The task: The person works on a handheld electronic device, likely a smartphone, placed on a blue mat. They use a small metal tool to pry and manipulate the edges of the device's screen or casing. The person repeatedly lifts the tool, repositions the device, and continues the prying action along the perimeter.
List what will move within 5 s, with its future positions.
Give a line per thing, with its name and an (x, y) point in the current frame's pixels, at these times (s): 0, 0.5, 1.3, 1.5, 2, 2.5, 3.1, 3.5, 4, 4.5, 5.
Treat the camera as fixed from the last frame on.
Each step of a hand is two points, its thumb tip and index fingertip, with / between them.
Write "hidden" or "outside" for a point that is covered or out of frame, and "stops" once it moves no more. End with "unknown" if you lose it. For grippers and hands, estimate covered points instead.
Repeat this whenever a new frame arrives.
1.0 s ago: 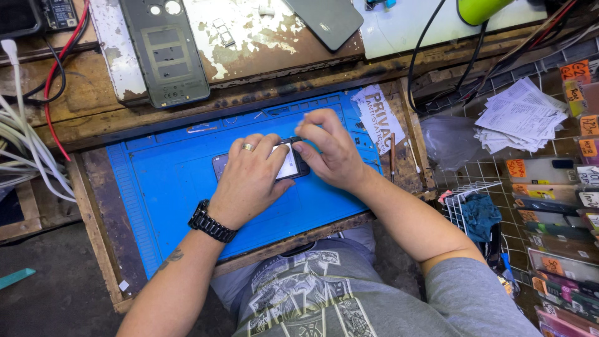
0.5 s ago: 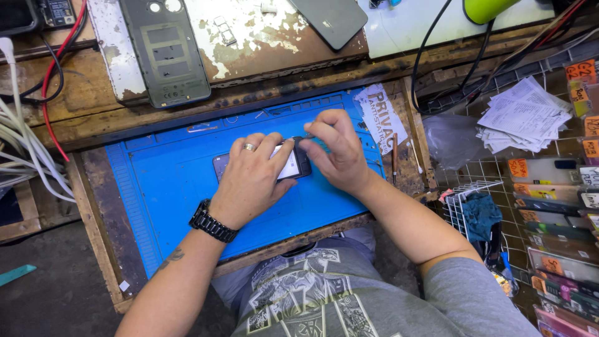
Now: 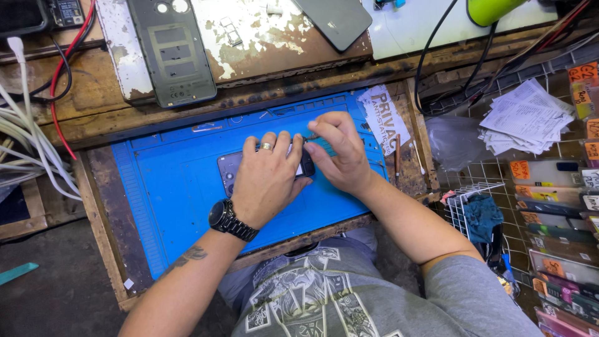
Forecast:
silver metal precision tool: (314, 137) (316, 135) (326, 131) (341, 131) (392, 147) (428, 158) (402, 159) (369, 201) stops
copper-brown slim screwdriver: (398, 158) (398, 158) (398, 158) (398, 158) (398, 158) (401, 154) (404, 149) (407, 146) (386, 161) (337, 175) (339, 161)
right hand: (312, 140)/(313, 122) (315, 138)/(316, 116) (328, 134)/(335, 109) (336, 133)/(330, 111) (340, 165)/(330, 151) (407, 149)/(418, 133) (375, 163)/(383, 130) (402, 156)/(414, 143) (385, 165)/(397, 157) (331, 179)/(336, 169) (339, 159)/(343, 151)

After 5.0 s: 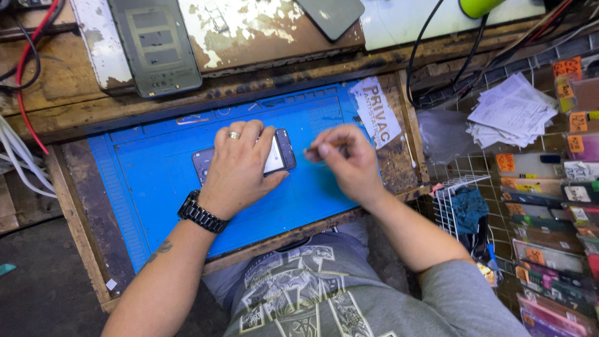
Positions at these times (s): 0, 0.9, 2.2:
copper-brown slim screwdriver: (323, 151) (292, 122) (319, 130)
right hand: (323, 149)/(327, 140) (293, 122)/(300, 116) (313, 129)/(318, 117)

